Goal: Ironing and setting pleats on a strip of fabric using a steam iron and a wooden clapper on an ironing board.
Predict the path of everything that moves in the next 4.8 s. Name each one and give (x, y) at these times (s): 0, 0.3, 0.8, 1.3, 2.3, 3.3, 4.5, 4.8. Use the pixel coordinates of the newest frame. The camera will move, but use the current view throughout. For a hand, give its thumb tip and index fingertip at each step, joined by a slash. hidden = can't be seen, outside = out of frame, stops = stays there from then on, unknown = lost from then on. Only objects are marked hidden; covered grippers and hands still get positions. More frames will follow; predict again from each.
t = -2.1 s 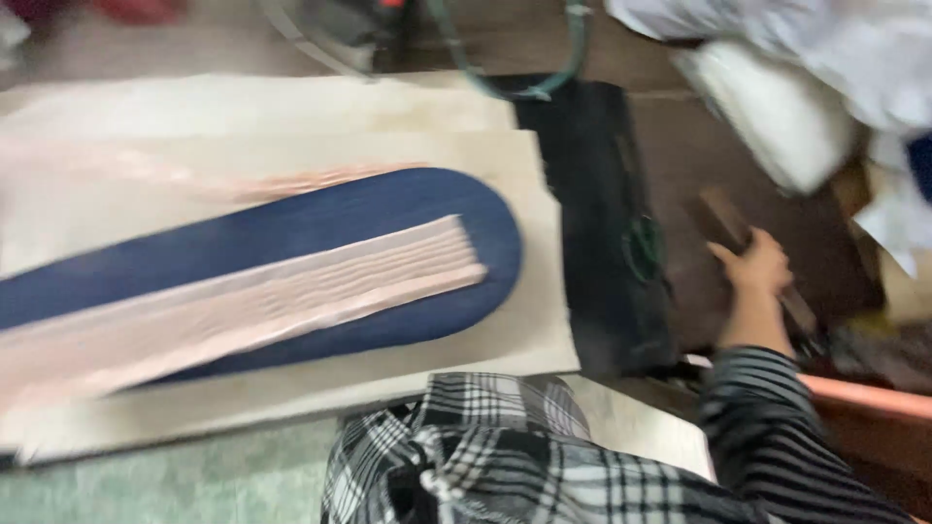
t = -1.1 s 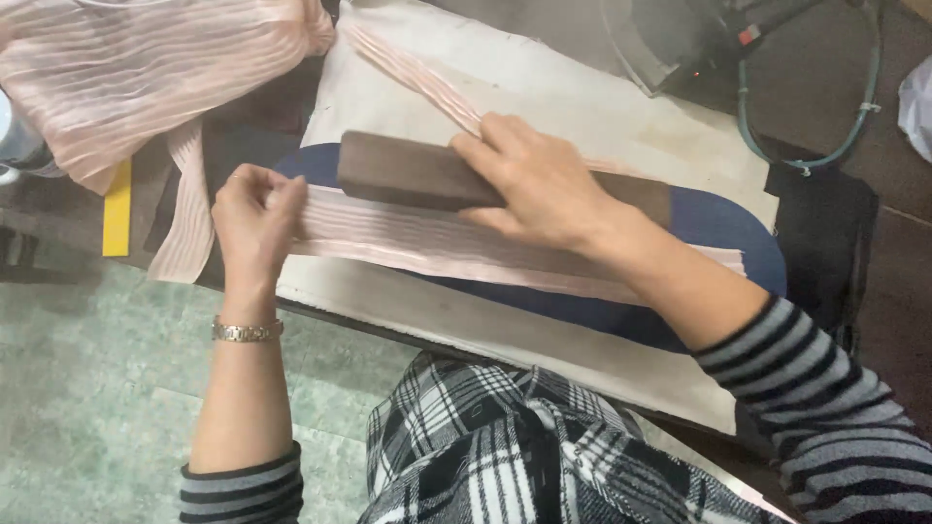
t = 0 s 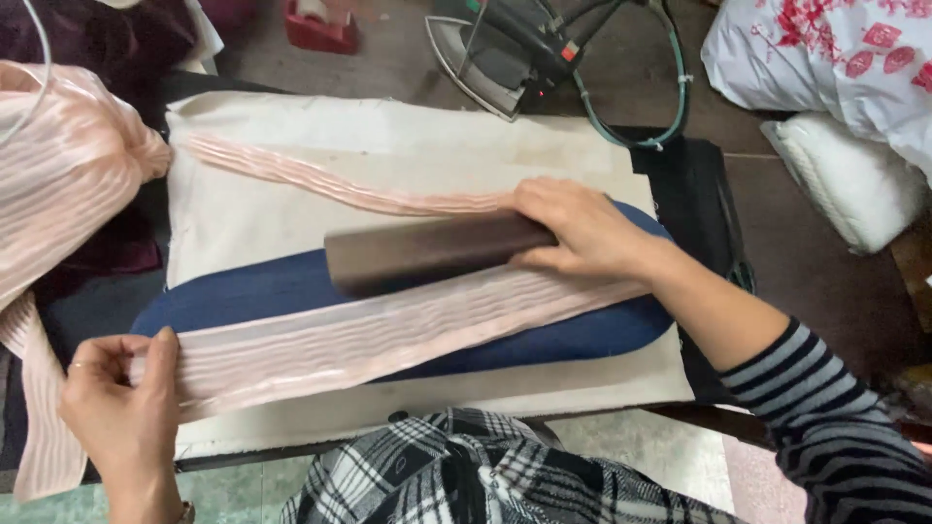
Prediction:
dark wooden clapper block: (488, 243) (429, 129) (384, 129) stops
wide pink pleated fabric strip: (400, 329) (407, 334) (385, 353) (390, 317) (384, 303) (406, 310) (383, 303) (453, 181)
left hand: (162, 331)/(146, 351) (168, 333)/(154, 354) (147, 342)/(133, 360) (379, 371)/(369, 342) (392, 337)/(397, 318) (410, 354)/(423, 337) (366, 316)/(353, 312) (276, 217)/(289, 205)
right hand: (510, 261)/(494, 208) (446, 151)/(450, 110) (465, 139)/(453, 117) (623, 294)/(617, 283) (590, 310)/(590, 305) (603, 329)/(601, 314) (623, 290)/(619, 279) (695, 175)/(695, 187)

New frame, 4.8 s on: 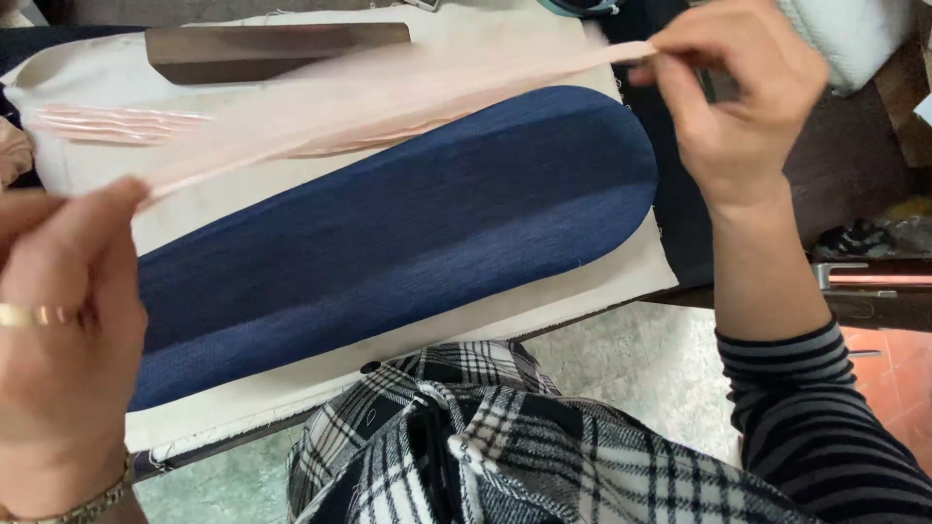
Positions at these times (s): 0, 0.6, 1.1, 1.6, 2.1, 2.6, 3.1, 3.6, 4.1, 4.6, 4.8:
wide pink pleated fabric strip: (335, 105) (310, 235) (322, 247) (330, 239) (339, 237) (349, 233) (353, 231) stops
left hand: (118, 204)/(130, 184) (271, 308)/(314, 286) (269, 323)/(329, 290) (349, 335)/(342, 293) (390, 314)/(428, 252) (455, 302)/(425, 276) (512, 289)/(496, 223) (506, 294)/(482, 231) (510, 294)/(474, 254) (559, 287)/(522, 209) (574, 293)/(568, 191)
right hand: (656, 31)/(657, 48) (596, 185)/(587, 187) (600, 191)/(592, 195) (618, 211)/(593, 192) (600, 233)/(574, 207) (596, 233)/(570, 204) (598, 233)/(575, 202) (597, 234)/(575, 201) (596, 234)/(575, 201) (593, 235)/(585, 194) (599, 233)/(599, 187)

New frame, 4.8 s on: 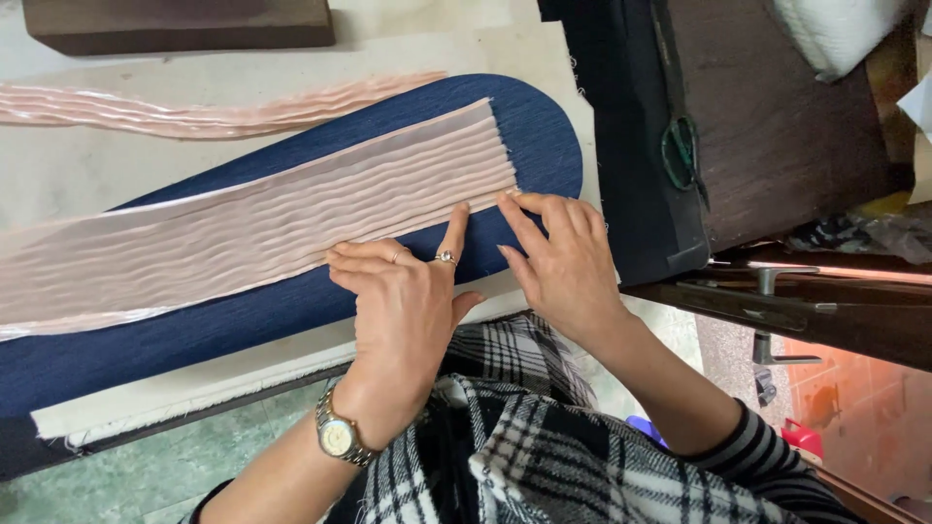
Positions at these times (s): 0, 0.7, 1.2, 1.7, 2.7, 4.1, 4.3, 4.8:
wide pink pleated fabric strip: (226, 237) (163, 256) (164, 262) (193, 251) (217, 255) (91, 311) (96, 310) (77, 324)
steam iron with red knob: hidden outside outside outside (623, 272) (471, 331) (437, 343) (361, 381)
left hand: (482, 303)/(469, 200) (463, 301)/(484, 202) (478, 227)/(403, 203) (433, 249)/(478, 194) (421, 257)/(476, 205) (357, 343)/(290, 283) (343, 341)/(277, 287) (262, 341)/(225, 311)
right hand: (503, 245)/(500, 197) outside outside outside (629, 250)/(648, 249) (496, 296)/(547, 277) (471, 302)/(529, 292) (412, 333)/(488, 310)

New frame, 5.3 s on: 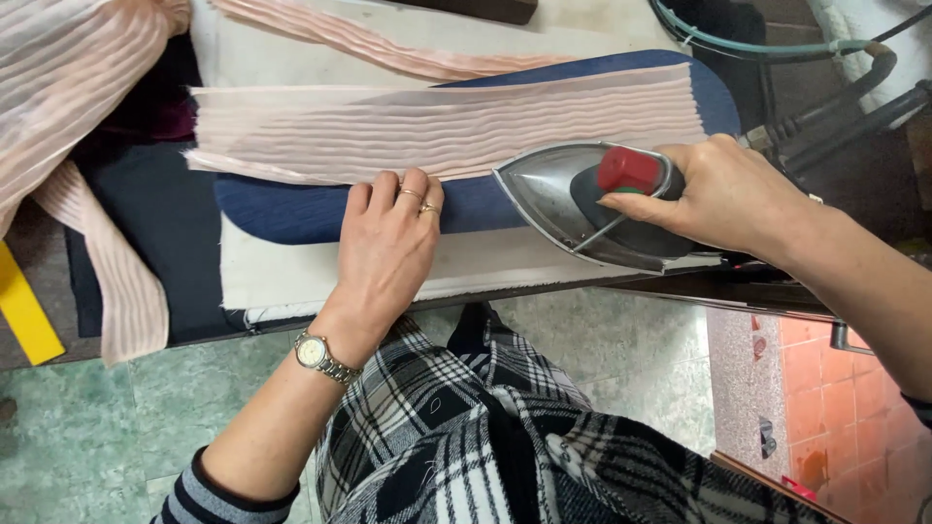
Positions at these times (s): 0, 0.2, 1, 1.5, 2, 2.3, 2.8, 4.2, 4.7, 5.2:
wide pink pleated fabric strip: (444, 131) (446, 127) (446, 121) (440, 119) (441, 115) (441, 113) (466, 131) stops
steam iron with red knob: (622, 207) (599, 205) (524, 218) (462, 223) (441, 223) (400, 224) (327, 224) (828, 206) outside outside
left hand: (416, 202)/(426, 179) (384, 204)/(394, 183) (256, 193)/(272, 198) (194, 185)/(214, 191) (190, 184)/(210, 175) (185, 181)/(198, 179) (63, 188)/(67, 162) (216, 239)/(230, 201) unknown
right hand: (609, 203)/(656, 209) (582, 206)/(631, 211) (488, 213)/(556, 222) (415, 221)/(487, 225) (384, 220)/(445, 225) (332, 218)/(401, 231) (233, 216)/(332, 212) (836, 152)/outside outside outside

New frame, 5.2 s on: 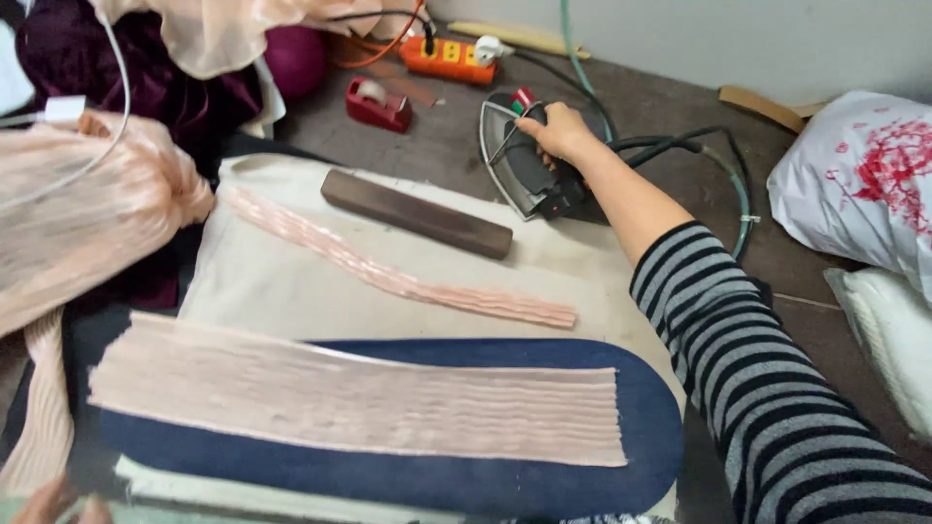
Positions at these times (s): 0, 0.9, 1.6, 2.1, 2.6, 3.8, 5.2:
dark wooden clapper block: (417, 214) (333, 364) (160, 504) outside outside (739, 522) (739, 522)
wide pink pleated fabric strip: (357, 403) (357, 403) (357, 403) (357, 403) (359, 396) (361, 391) (385, 445)
steam iron with red knob: (536, 160) (531, 204) stops
left hand: (75, 491)/(47, 467) outside/(23, 507) outside (57, 454)/(56, 427) (316, 436)/(327, 407) (209, 413)/(233, 404) (410, 414)/(410, 420)
right hand: (520, 122)/(545, 117) (359, 400)/(309, 315) (189, 496)/(101, 466) (350, 522)/(279, 500) (576, 497)/(573, 455) (614, 478)/(606, 470) (605, 436)/(612, 440)

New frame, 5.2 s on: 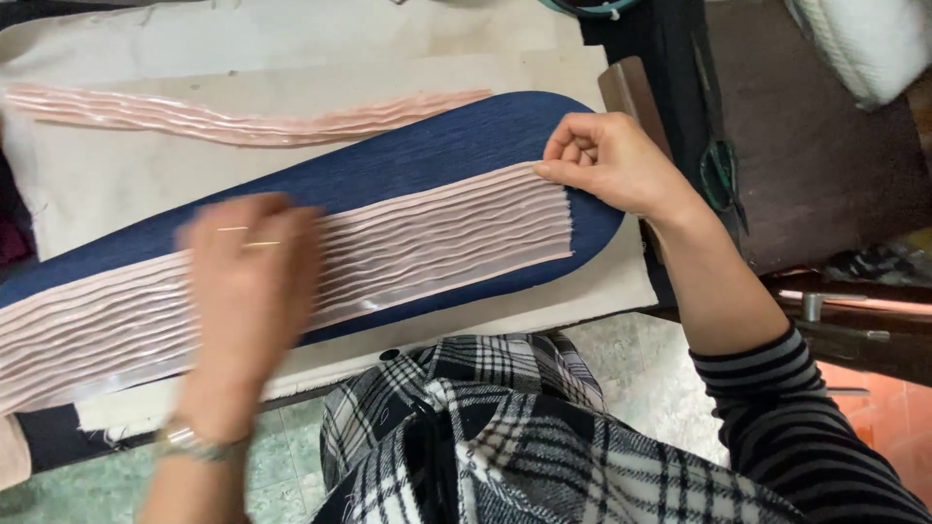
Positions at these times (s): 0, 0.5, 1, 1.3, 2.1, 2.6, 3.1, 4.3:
wide pink pleated fabric strip: (313, 269) (280, 284) (289, 269) (289, 268) (290, 269) (291, 269) (270, 280) (302, 276)
steam iron with red knob: outside outside outside outside outside outside outside (653, 2)
left hand: (307, 215)/(309, 220) (518, 194)/(510, 167) (536, 219)/(515, 161) (545, 238)/(520, 160) (544, 243)/(517, 162) (540, 212)/(531, 155) (551, 236)/(538, 158) (552, 229)/(537, 156)
right hand: (537, 168)/(546, 170) (541, 145)/(546, 155) (534, 146)/(544, 149) (533, 145)/(543, 148) (524, 199)/(520, 131) (534, 208)/(529, 144) (555, 50)/outside outside

